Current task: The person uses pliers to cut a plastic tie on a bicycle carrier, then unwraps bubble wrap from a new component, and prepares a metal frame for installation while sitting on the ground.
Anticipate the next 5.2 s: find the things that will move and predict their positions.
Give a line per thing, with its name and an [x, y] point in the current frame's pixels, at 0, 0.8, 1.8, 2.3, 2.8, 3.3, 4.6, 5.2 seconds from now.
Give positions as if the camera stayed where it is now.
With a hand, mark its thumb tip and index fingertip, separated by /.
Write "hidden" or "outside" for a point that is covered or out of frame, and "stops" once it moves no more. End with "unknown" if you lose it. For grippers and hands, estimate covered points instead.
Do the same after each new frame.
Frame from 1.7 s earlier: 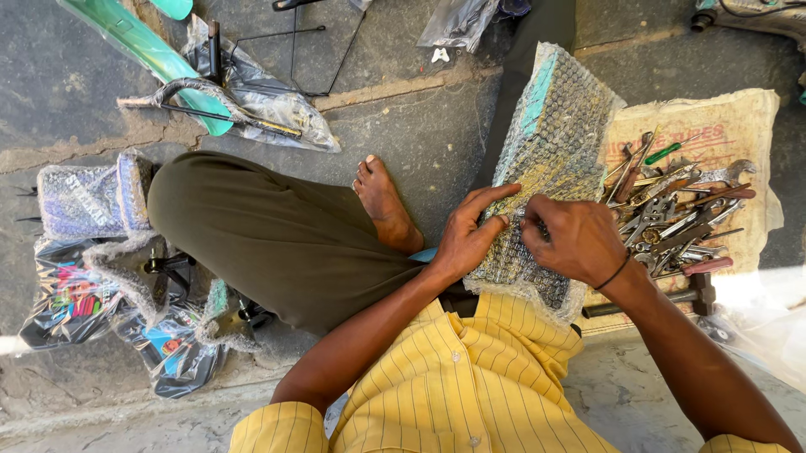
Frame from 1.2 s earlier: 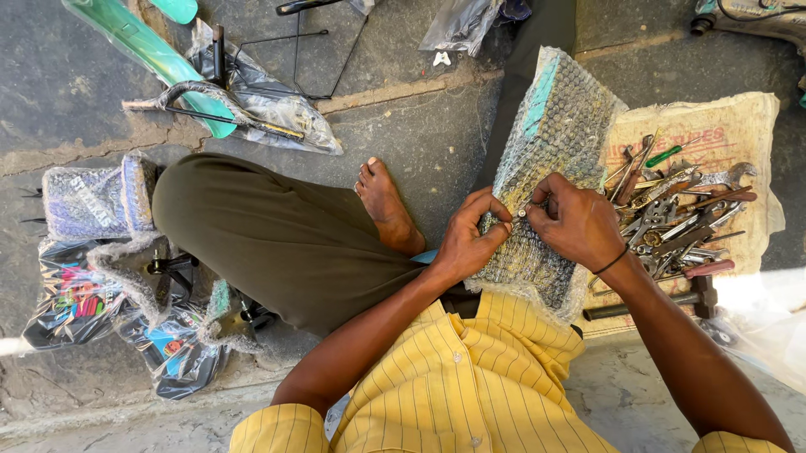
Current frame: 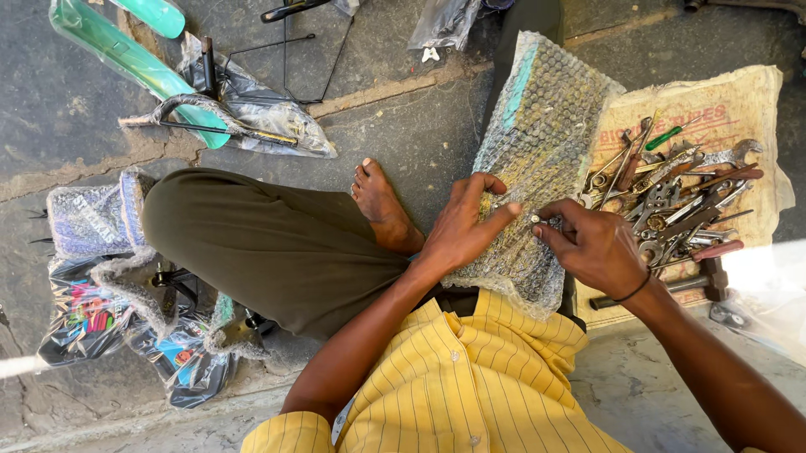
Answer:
bubble-wrapped teal seat cushion: [535, 170] [538, 164] [541, 163] [541, 168] [515, 173] outside [102, 93] [387, 100]
black metal carrier frame: [296, 8] [296, 8] [296, 8] [296, 8] [296, 8] [296, 8] hidden [422, 172]
small silver bolt: [535, 219] [539, 211] [546, 213] [549, 215] [586, 192] hidden hidden hidden
left hand: [514, 212]/[499, 187] [529, 222]/[500, 180] [521, 227]/[506, 180] [541, 111]/[484, 86] [500, 74]/[506, 82] outside outside [344, 113]/[345, 93]
right hand: [538, 232]/[550, 216] [551, 212]/[555, 208] [541, 218]/[553, 206] [545, 220]/[563, 218] [615, 174]/[595, 184] [434, 126]/[431, 121] unknown

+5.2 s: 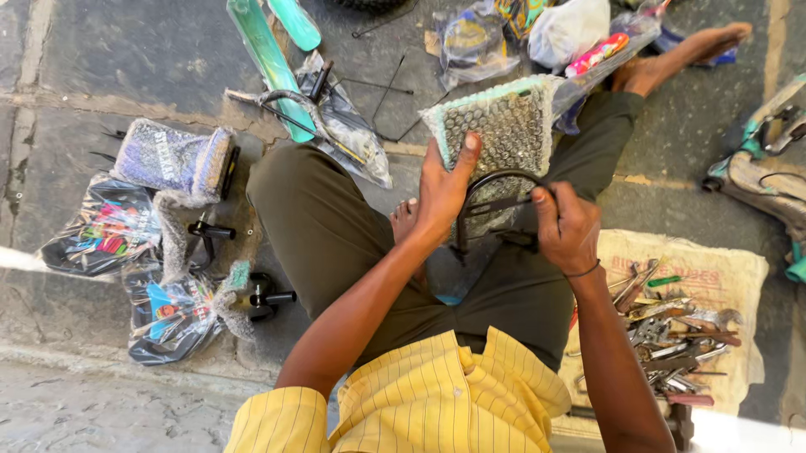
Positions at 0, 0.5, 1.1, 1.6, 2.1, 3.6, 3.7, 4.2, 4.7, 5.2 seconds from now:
bubble-wrapped teal seat cushion: [497, 145] [500, 154] [506, 155] [520, 177] [536, 182] [555, 219] [556, 220] [555, 222] stops
black metal carrier frame: [504, 208] [506, 189] [507, 180] [534, 199] [561, 208] [563, 248] [563, 249] [563, 250] [560, 253] [559, 260]
small silver bolt: hidden hidden hidden [596, 217] [625, 263] [599, 262] [599, 262] hidden hidden hidden
left hand: [470, 139]/[460, 128] [466, 150]/[460, 154] [464, 155]/[459, 153] [519, 185]/[498, 163] [537, 205]/[489, 178] [577, 267]/[538, 224] [577, 268]/[538, 225] [576, 272]/[539, 226] [576, 276]/[536, 226] [578, 283]/[536, 226]
right hand: [536, 187]/[544, 195] [555, 170]/[556, 158] [551, 154]/[557, 136] [632, 193]/[591, 197] [637, 264]/[623, 257] [595, 261]/[607, 256] [595, 261]/[606, 256] [593, 257]/[603, 259] [601, 261]/[607, 263] [593, 262]/[603, 263]

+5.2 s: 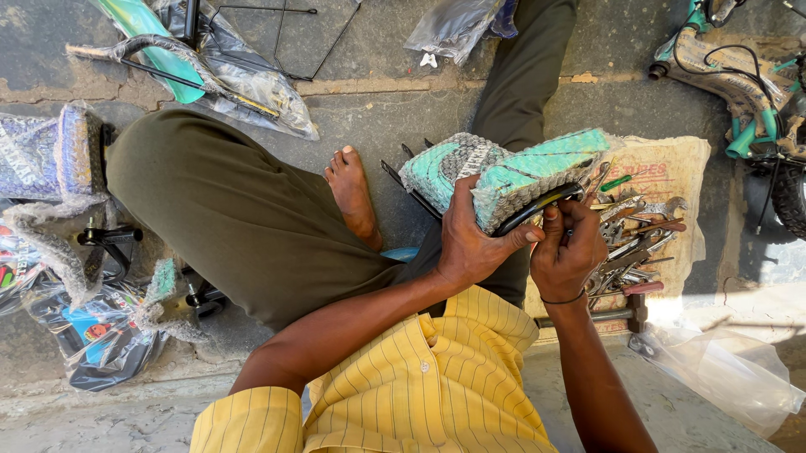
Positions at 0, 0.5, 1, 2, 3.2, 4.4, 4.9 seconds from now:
black metal carrier frame: [516, 216] [518, 199] [509, 240] [507, 229] stops
small silver bolt: hidden [516, 246] [578, 226] hidden hidden hidden hidden
left hand: [538, 237]/[486, 176] [528, 210]/[482, 168] [537, 246]/[512, 171] [513, 239]/[513, 153] [515, 235]/[509, 152] [515, 240]/[513, 157] [518, 242]/[516, 158]
right hand: [551, 205]/[562, 204] [524, 247]/[512, 235] [596, 229]/[584, 222] [533, 226]/[540, 223] [529, 221]/[532, 221] [537, 220]/[534, 224] [562, 207]/[570, 205]

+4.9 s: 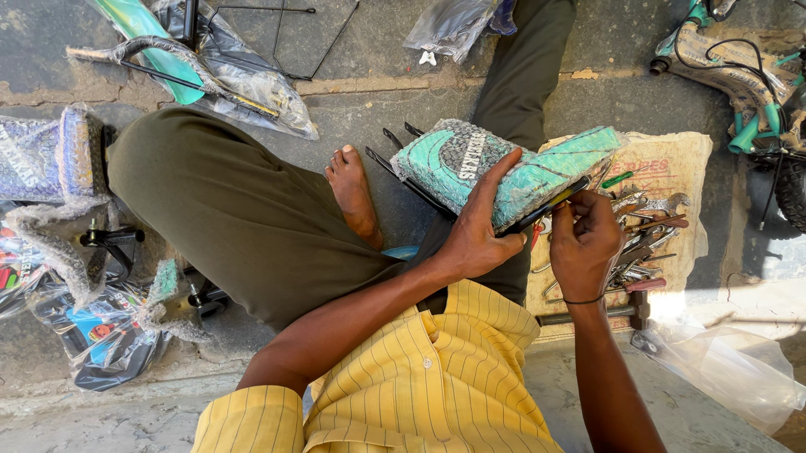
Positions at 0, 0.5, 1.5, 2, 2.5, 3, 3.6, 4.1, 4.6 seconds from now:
bubble-wrapped teal seat cushion: [504, 170] [504, 170] [523, 137] [506, 115] [491, 103] [508, 92] [500, 116] [466, 272] [469, 281]
black metal carrier frame: [506, 228] [506, 227] [537, 174] [495, 159] [495, 150] [550, 146] [484, 167] [456, 286] [462, 296]
left hand: [519, 237]/[516, 153] [518, 238]/[513, 154] [523, 198]/[482, 109] outside [407, 101]/[434, 85] [452, 186]/[454, 112] [426, 235]/[423, 220] [395, 292]/[395, 261] [390, 303]/[393, 297]
right hand: [563, 202]/[571, 200] [561, 199]/[569, 197] [577, 202]/[579, 198] [545, 262]/[550, 195] [534, 184]/[536, 156] [587, 114]/[588, 122] [621, 188]/[621, 173] [492, 239]/[491, 219] [498, 254]/[501, 232]

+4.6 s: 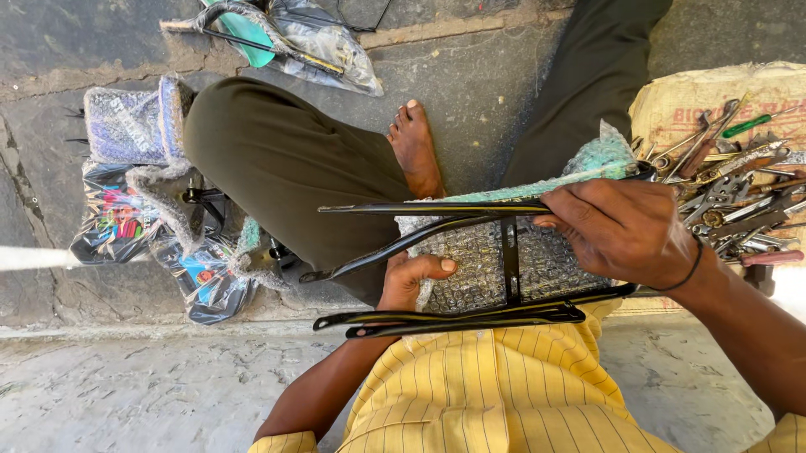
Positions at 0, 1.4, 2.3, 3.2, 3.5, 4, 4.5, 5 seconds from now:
bubble-wrapped teal seat cushion: [516, 245] [506, 276] [524, 286] [528, 287] [528, 283] [519, 262] [515, 269] [508, 271]
black metal carrier frame: [508, 262] [510, 291] [534, 300] [539, 300] [540, 297] [526, 276] [521, 282] [518, 280]
left hand: [437, 266]/[442, 260] [454, 184]/[496, 233] [514, 219]/[543, 231] [520, 220]/[556, 235] [512, 240]/[537, 228] [411, 304]/[443, 270] [433, 316]/[439, 282] [432, 313]/[438, 297]
right hand: [544, 217]/[545, 192] [527, 249]/[547, 218] [543, 250]/[576, 225] [546, 240]/[581, 215] [553, 236]/[586, 215] [547, 216]/[581, 193] [552, 228]/[587, 205] [538, 265]/[553, 194]

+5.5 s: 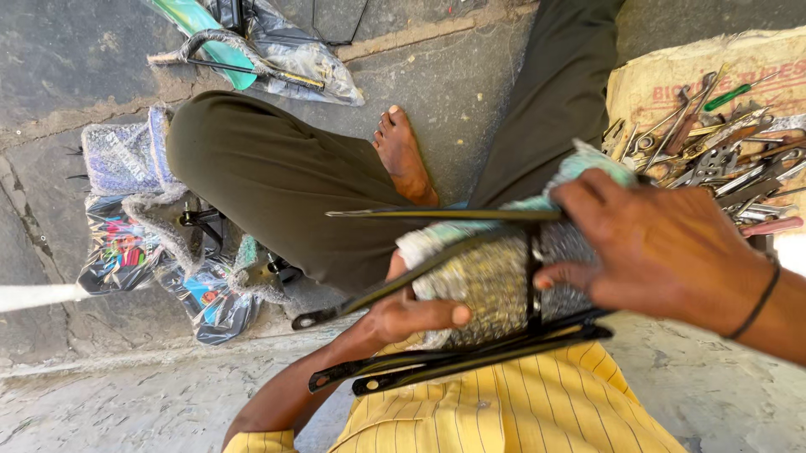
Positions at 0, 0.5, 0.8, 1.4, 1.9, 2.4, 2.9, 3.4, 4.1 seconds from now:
bubble-wrapped teal seat cushion: [510, 264] [507, 295] [497, 307] [536, 170] [580, 106] [593, 103] [622, 92] [638, 95] [669, 102]
black metal carrier frame: [523, 277] [523, 312] [517, 326] [536, 201] [573, 136] [579, 140] [610, 151] [611, 164] [644, 175]
left hand: [457, 308]/[440, 235] [418, 221]/[481, 246] [509, 291]/[521, 279] [486, 228]/[511, 144] [547, 158]/[554, 106] [546, 160]/[551, 109] [567, 183]/[549, 91] [560, 225]/[539, 75] [550, 139]/[575, 90]
right hand: [542, 282]/[574, 197] [541, 316]/[558, 234] [534, 323]/[545, 248] [580, 175]/[555, 160] [611, 107]/[592, 86] [585, 121]/[573, 112] [656, 118]/[660, 106] [776, 81]/[783, 70] outside

